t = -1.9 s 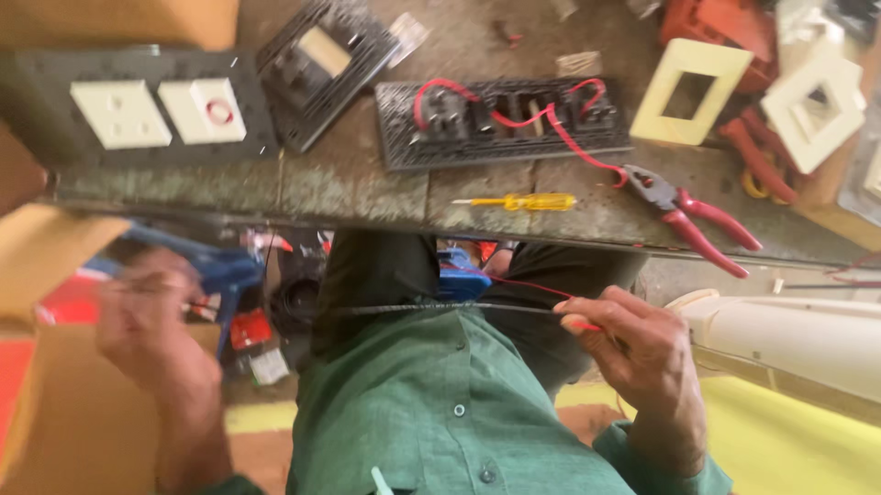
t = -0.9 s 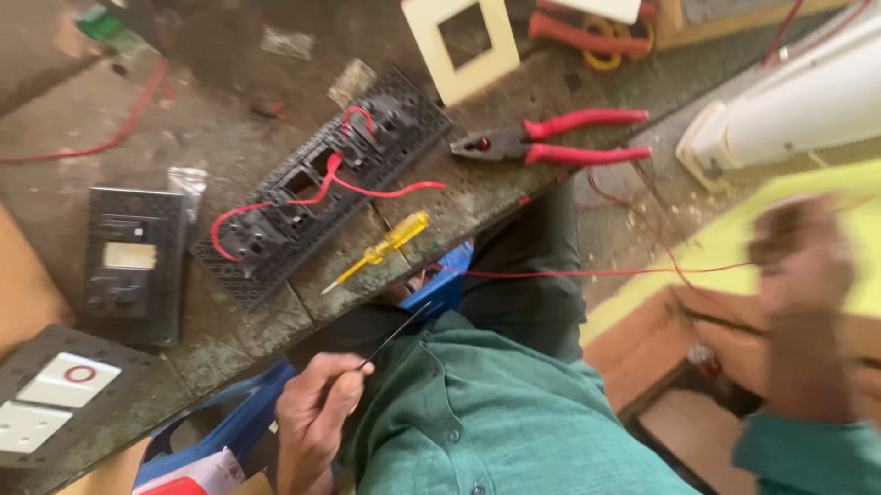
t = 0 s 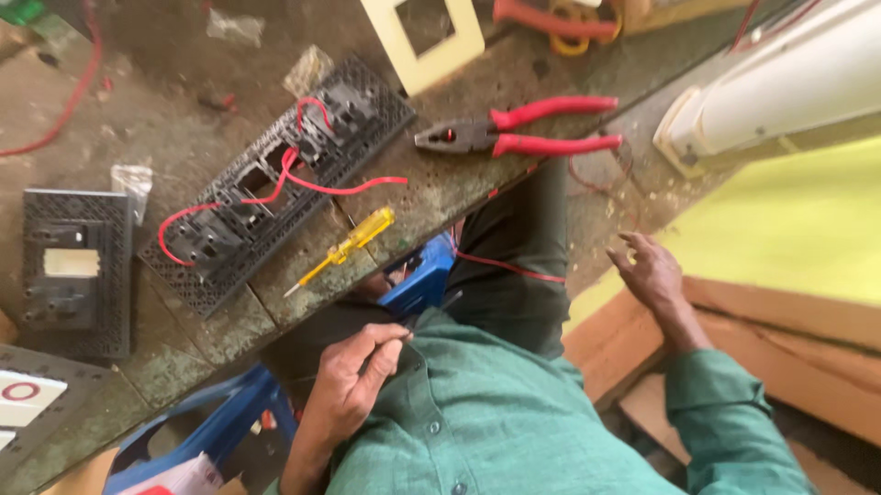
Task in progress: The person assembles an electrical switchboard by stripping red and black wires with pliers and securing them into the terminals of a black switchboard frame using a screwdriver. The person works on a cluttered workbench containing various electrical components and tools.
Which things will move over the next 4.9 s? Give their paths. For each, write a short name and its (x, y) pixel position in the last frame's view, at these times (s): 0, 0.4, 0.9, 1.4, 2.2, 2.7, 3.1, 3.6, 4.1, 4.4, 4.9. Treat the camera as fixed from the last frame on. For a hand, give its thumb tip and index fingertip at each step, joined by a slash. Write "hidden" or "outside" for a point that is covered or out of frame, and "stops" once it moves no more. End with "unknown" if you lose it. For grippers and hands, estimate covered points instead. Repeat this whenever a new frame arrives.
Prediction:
red-handled pliers: (507, 133) (507, 133) (520, 153) (516, 210) (401, 312) (381, 319) (376, 318) (368, 330) (365, 330) (368, 337) (375, 333)
thin black wire: (410, 333) (394, 351) (324, 389) (332, 359) (284, 337) (289, 340) (291, 340) (286, 362) (282, 357) (285, 365) (297, 357)
left hand: (397, 346)/(404, 336) (384, 369)/(385, 354) (330, 406)/(317, 394) (339, 381)/(334, 363) (287, 356)/(272, 336) (289, 351)/(284, 338) (299, 351)/(295, 337) (300, 361)/(301, 346) (296, 364)/(301, 356) (298, 370)/(308, 358) (306, 358)/(306, 354)
right hand: (609, 246)/(625, 227) (497, 203)/(500, 123) (517, 195)/(520, 148) (522, 250)/(490, 211) (408, 359)/(385, 341) (388, 366)/(368, 344) (384, 357)/(362, 322) (376, 350)/(348, 304) (379, 361)/(354, 311) (380, 366)/(355, 317) (387, 368)/(364, 326)

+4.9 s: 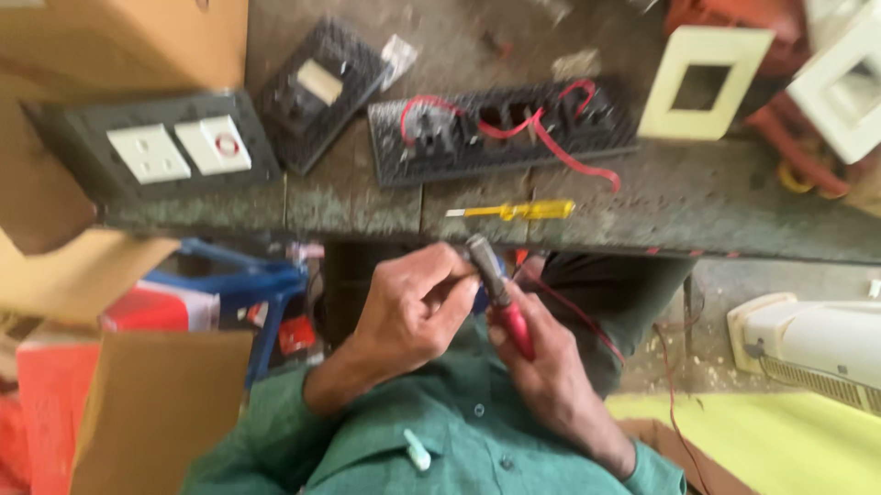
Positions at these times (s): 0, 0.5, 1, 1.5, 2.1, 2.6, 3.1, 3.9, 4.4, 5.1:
red-handled pliers: (502, 302) (503, 299) (498, 304) (498, 311) (502, 315) (629, 282) (708, 191) (725, 209) stops
yellow screwdriver: (519, 210) (519, 210) (519, 210) (519, 210) (519, 210) (519, 210) (519, 210) (644, 180) (519, 161) (551, 79)
thin black wire: (463, 275) (463, 268) (413, 281) (363, 295) (366, 303) (470, 242) (464, 191) (431, 167) (432, 174) (429, 175)
left hand: (470, 281)/(470, 278) (474, 278)/(480, 275) (472, 296)/(473, 291) (482, 300)/(476, 299) (480, 302)/(484, 301) (455, 252)/(454, 257) (460, 201)/(458, 188) (426, 176)/(426, 158) (429, 181)/(426, 173) (426, 182)/(424, 174)
right hand: (493, 336)/(497, 291) (492, 329)/(502, 270) (497, 342)/(504, 283) (501, 352)/(513, 292) (507, 358)/(513, 302) (613, 318)/(632, 264) (697, 211)/(733, 169) (660, 202)/(663, 192) (506, 179)/(504, 134) (554, 79)/(572, 32)

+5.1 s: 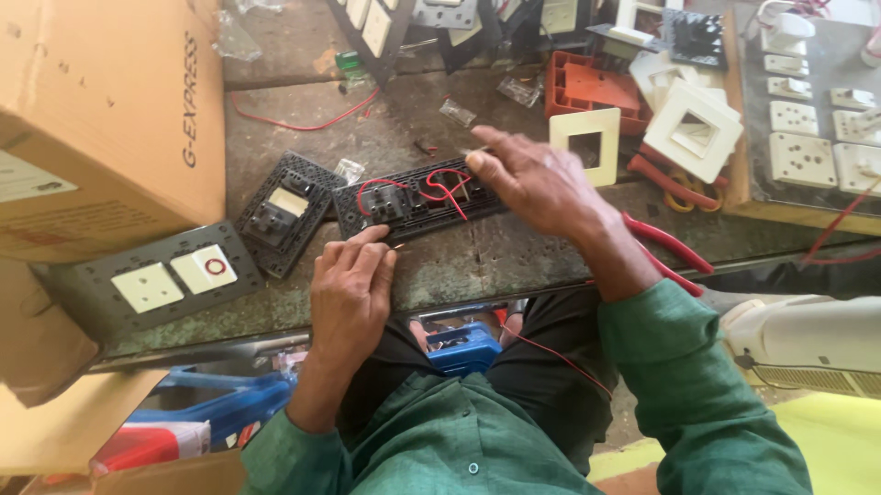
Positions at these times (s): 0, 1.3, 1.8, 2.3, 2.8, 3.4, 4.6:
yellow screwdriver: (475, 157) (520, 214) (561, 335) (581, 401) (573, 427) (592, 342) (579, 413)
long black switchboard frame with red wiring: (438, 195) (445, 219) (460, 212) stops
thin black wire: (392, 249) (468, 247) (512, 311) (539, 337) (523, 352) (530, 351) (529, 357)
left hand: (391, 255)/(388, 249) (461, 259)/(464, 254) (507, 321)/(508, 310) (532, 347)/(534, 338) (519, 361)/(511, 361) (520, 366)/(527, 363) (523, 371)/(517, 372)
right hand: (470, 158)/(479, 122) (493, 235)/(492, 184) (521, 312)/(528, 304) (544, 343)/(558, 331) (536, 362)/(537, 350) (534, 362)/(540, 359) (539, 370)/(550, 361)

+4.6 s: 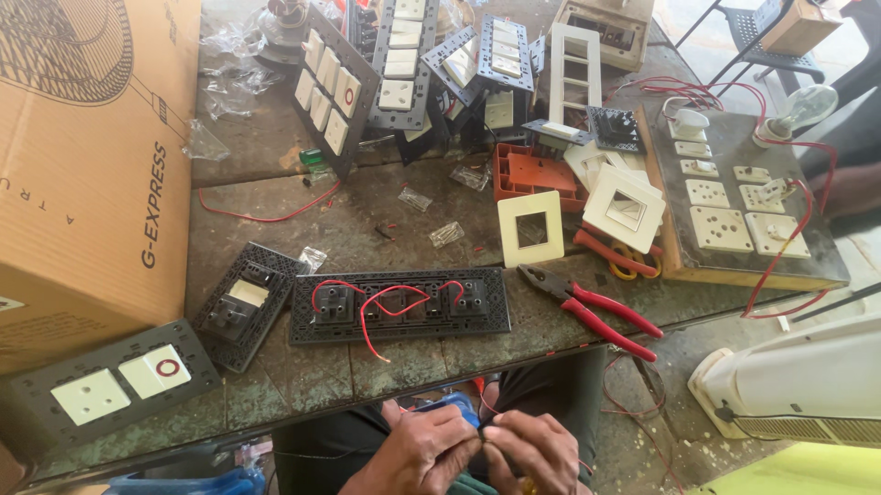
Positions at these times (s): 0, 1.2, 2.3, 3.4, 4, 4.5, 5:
yellow screwdriver: (529, 485) (523, 485) (515, 468) (533, 447) (542, 412) (520, 309) (504, 296)
long black switchboard frame with red wiring: (399, 305) (399, 305) (399, 305) (399, 305) (399, 305) (385, 289) (390, 268)
thin black wire: (479, 432) (481, 436) (475, 406) (476, 409) (477, 391) (446, 345) (433, 339)
left hand: (476, 447)/(469, 448) (474, 444)/(472, 444) (472, 417)/(468, 406) (473, 420)/(470, 409) (470, 409)/(473, 389) (441, 354)/(439, 342) (433, 347)/(428, 338)
right hand: (490, 444)/(498, 433) (485, 438)/(493, 435) (485, 402)/(488, 394) (486, 410)/(482, 396) (498, 407)/(507, 368) (516, 313)/(521, 298) (493, 304)/(520, 276)

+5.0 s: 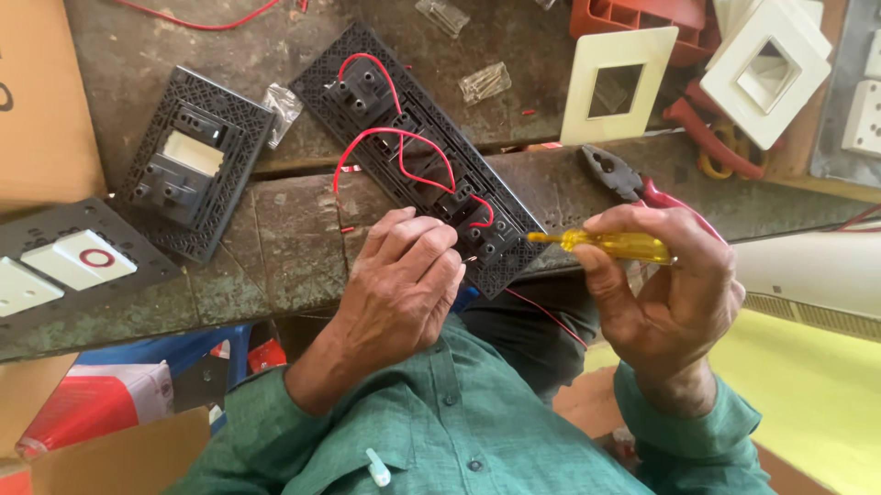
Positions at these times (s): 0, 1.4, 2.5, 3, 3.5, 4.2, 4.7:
yellow screwdriver: (606, 243) (507, 255) (512, 248) (507, 253) (510, 252) (509, 258) (546, 260)
long black switchboard frame with red wiring: (418, 158) (381, 162) (386, 170) (389, 171) (390, 172) (393, 181) (429, 195)
thin black wire: (465, 261) (462, 262) (462, 264) (463, 260) (462, 260) (461, 267) (499, 342)
left hand: (463, 273)/(459, 260) (453, 281)/(453, 255) (454, 287)/(454, 265) (453, 284)/(454, 262) (455, 284)/(454, 263) (457, 282)/(452, 266) (491, 356)/(493, 341)
right hand: (580, 248)/(651, 220) (508, 256)/(523, 250) (516, 282)/(511, 234) (517, 282)/(504, 237) (518, 285)/(509, 238) (509, 277)/(515, 245) (535, 272)/(514, 229)

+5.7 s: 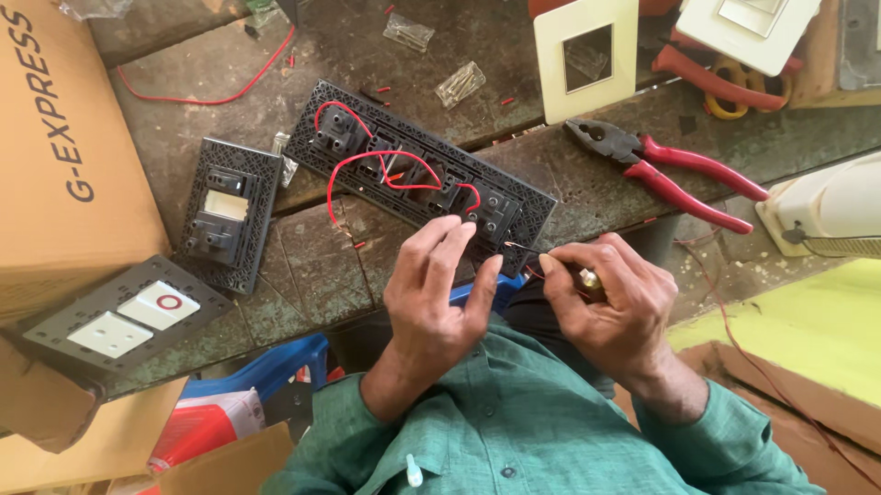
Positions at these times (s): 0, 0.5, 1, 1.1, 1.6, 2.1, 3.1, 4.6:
yellow screwdriver: (588, 279) (565, 273) (558, 269) (559, 269) (545, 272) (572, 238) (449, 237) (457, 245)
long black switchboard frame with red wiring: (420, 179) (427, 179) (423, 174) (423, 170) (411, 164) (394, 166) (369, 165) (365, 169)
thin black wire: (530, 250) (523, 246) (515, 246) (513, 246) (505, 251) (493, 263) (461, 238) (484, 293)
left hand: (496, 256)/(469, 227) (504, 251)/(486, 224) (500, 248)/(486, 225) (499, 248)/(485, 225) (499, 239)/(474, 226) (487, 236)/(464, 229) (473, 238)/(448, 231) (472, 246)/(446, 233)
right hand: (548, 258)/(558, 253) (538, 257)/(547, 255) (530, 255)/(540, 250) (528, 253)/(539, 250) (512, 261)/(522, 244) (577, 223)/(587, 205) (465, 245)/(442, 219) (449, 249)/(439, 212)

